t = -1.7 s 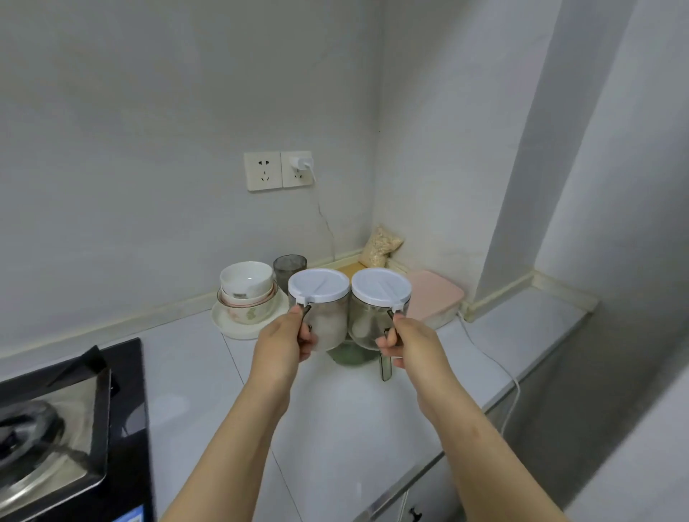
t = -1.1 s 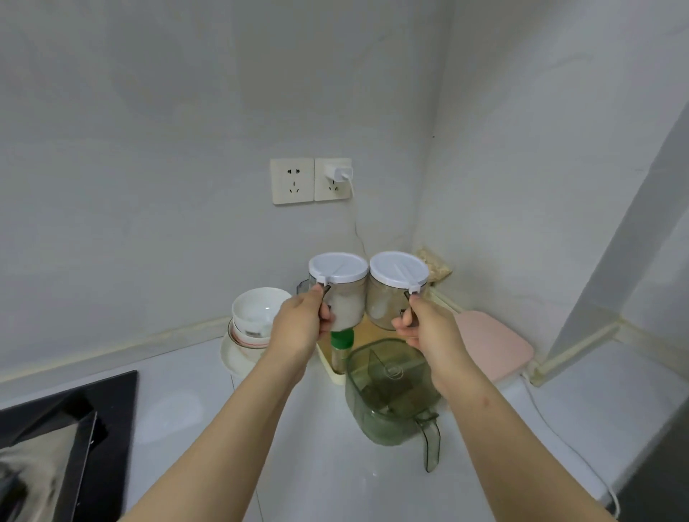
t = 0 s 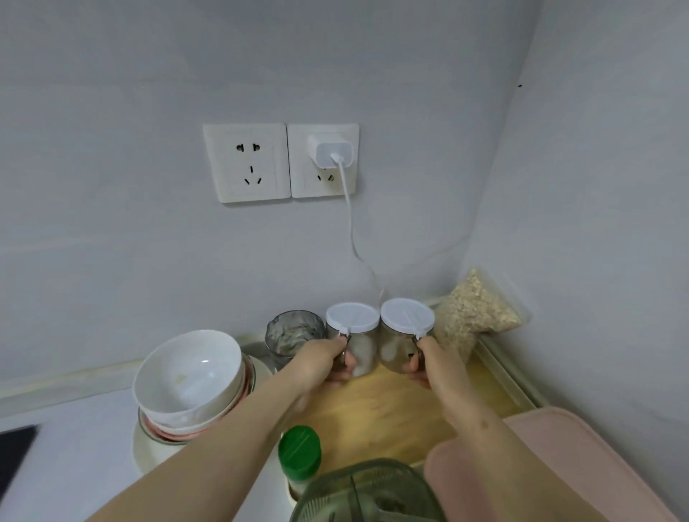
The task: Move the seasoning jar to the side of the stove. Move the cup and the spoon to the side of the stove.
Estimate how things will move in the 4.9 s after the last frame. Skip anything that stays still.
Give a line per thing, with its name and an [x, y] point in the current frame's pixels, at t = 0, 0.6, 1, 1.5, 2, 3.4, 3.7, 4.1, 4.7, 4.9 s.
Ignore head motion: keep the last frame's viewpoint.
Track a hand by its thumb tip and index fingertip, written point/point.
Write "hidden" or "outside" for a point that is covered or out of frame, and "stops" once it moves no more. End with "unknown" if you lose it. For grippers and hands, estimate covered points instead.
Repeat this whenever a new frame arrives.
clear seasoning jar with white lid: [353, 336] [351, 331] [353, 333] [352, 333] [350, 333] [328, 406] [328, 406] [328, 406] hidden hidden
clear seasoning jar with white lid: [405, 334] [402, 330] [401, 327] [399, 324] [400, 323] [389, 397] [389, 397] [389, 397] hidden hidden
left hand: [341, 332]/[354, 364] [352, 346]/[365, 367] stops
right hand: [418, 340]/[412, 367] [412, 351]/[407, 363] [410, 337]/[400, 347] [410, 334]/[400, 336] [397, 339]/[403, 335] outside unknown

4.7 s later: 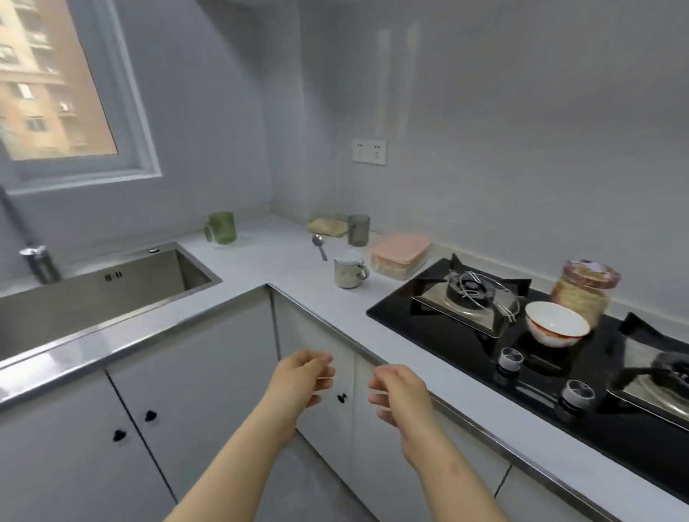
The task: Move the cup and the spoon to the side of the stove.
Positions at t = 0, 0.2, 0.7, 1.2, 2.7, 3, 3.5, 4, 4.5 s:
white-lidded seasoning jar with handle: [349, 270] [349, 270] [349, 270] [348, 275] [332, 249] [327, 243] [329, 239] [329, 237] [324, 241]
left hand: [327, 358]/[335, 359] [286, 333]/[293, 333] [305, 261]/[310, 262] [315, 255]/[319, 255] [319, 245]/[321, 249] [315, 238]/[318, 243] [317, 234]/[320, 236] [319, 232]/[323, 234] [315, 238]/[319, 237]
right hand: [379, 375]/[372, 374] [330, 340]/[323, 341] [350, 261]/[345, 260] [361, 268]/[357, 268] [333, 250]/[327, 247] [347, 246]/[340, 241] [349, 224]/[345, 228] [355, 228]/[347, 232] [354, 234]/[346, 240]

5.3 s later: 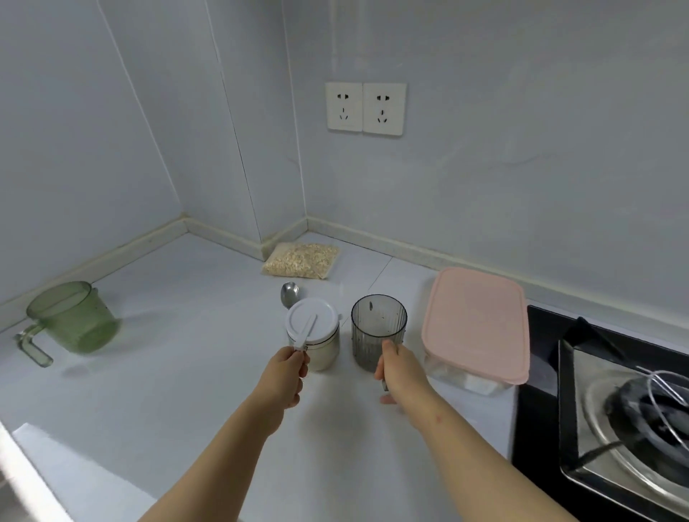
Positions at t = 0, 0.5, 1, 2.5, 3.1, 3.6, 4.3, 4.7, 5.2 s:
white-lidded seasoning jar with handle: [313, 334] [284, 413] outside hidden hidden hidden hidden hidden hidden
gray ribbed transparent cup: [378, 332] [367, 448] outside hidden hidden hidden hidden hidden hidden
left hand: [298, 359]/[306, 363] [264, 437]/[260, 449] outside unknown
right hand: [388, 339]/[379, 363] [388, 447]/[360, 485] outside unknown

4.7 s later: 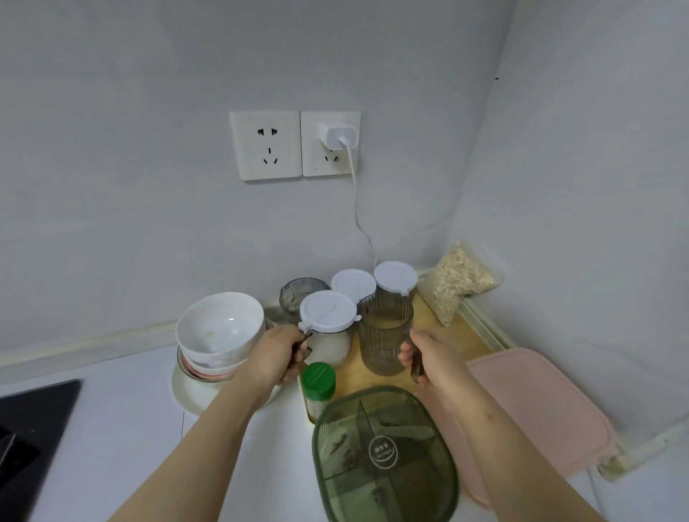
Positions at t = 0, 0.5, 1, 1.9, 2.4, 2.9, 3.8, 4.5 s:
white-lidded seasoning jar with handle: [328, 326] [325, 344] [321, 346] [336, 348] [336, 347] [337, 346] [336, 336] [324, 347]
left hand: [298, 335]/[301, 348] [294, 358]/[298, 368] [284, 359]/[296, 370] [346, 350]/[347, 315] [348, 350]/[346, 308] [349, 345]/[347, 306] [346, 329]/[336, 294] [307, 435]/[314, 409]
right hand: [411, 328]/[402, 347] [408, 329]/[396, 347] [410, 339]/[396, 355] [392, 351]/[393, 361] [392, 346]/[390, 353] [391, 344]/[390, 352] [397, 328]/[396, 327] [408, 447]/[403, 439]

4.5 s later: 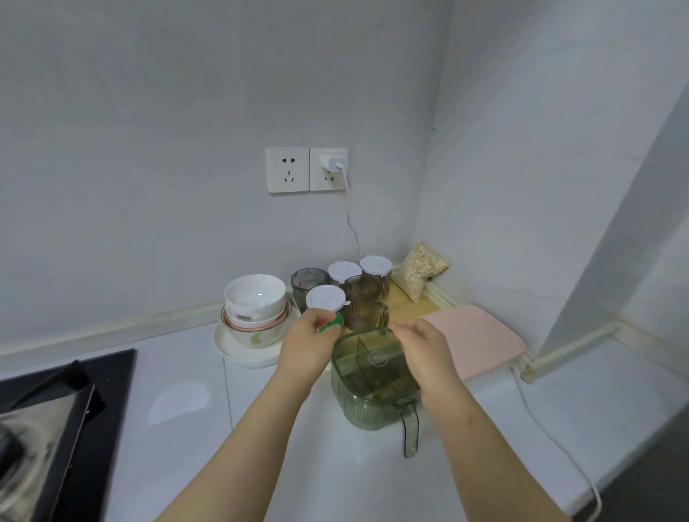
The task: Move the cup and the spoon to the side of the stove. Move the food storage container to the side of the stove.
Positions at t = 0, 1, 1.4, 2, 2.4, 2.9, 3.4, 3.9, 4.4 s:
left hand: [335, 323]/[337, 314] outside unknown
right hand: [393, 321]/[390, 321] outside unknown

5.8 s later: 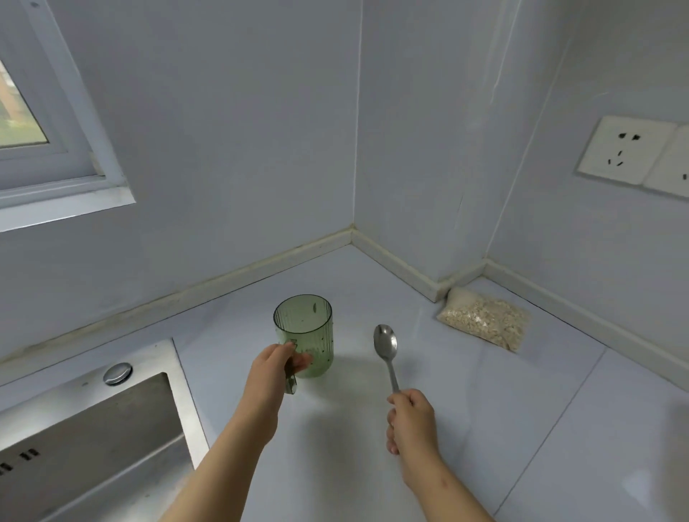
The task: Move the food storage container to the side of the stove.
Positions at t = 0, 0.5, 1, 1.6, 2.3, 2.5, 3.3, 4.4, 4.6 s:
metal spoon: [391, 370] outside hidden hidden hidden hidden hidden hidden hidden
green ribbed transparent cup: [305, 335] [542, 401] hidden hidden hidden hidden hidden hidden hidden
left hand: [288, 346]/[297, 355] [528, 418]/[545, 445] unknown
right hand: [393, 404]/[388, 404] outside unknown

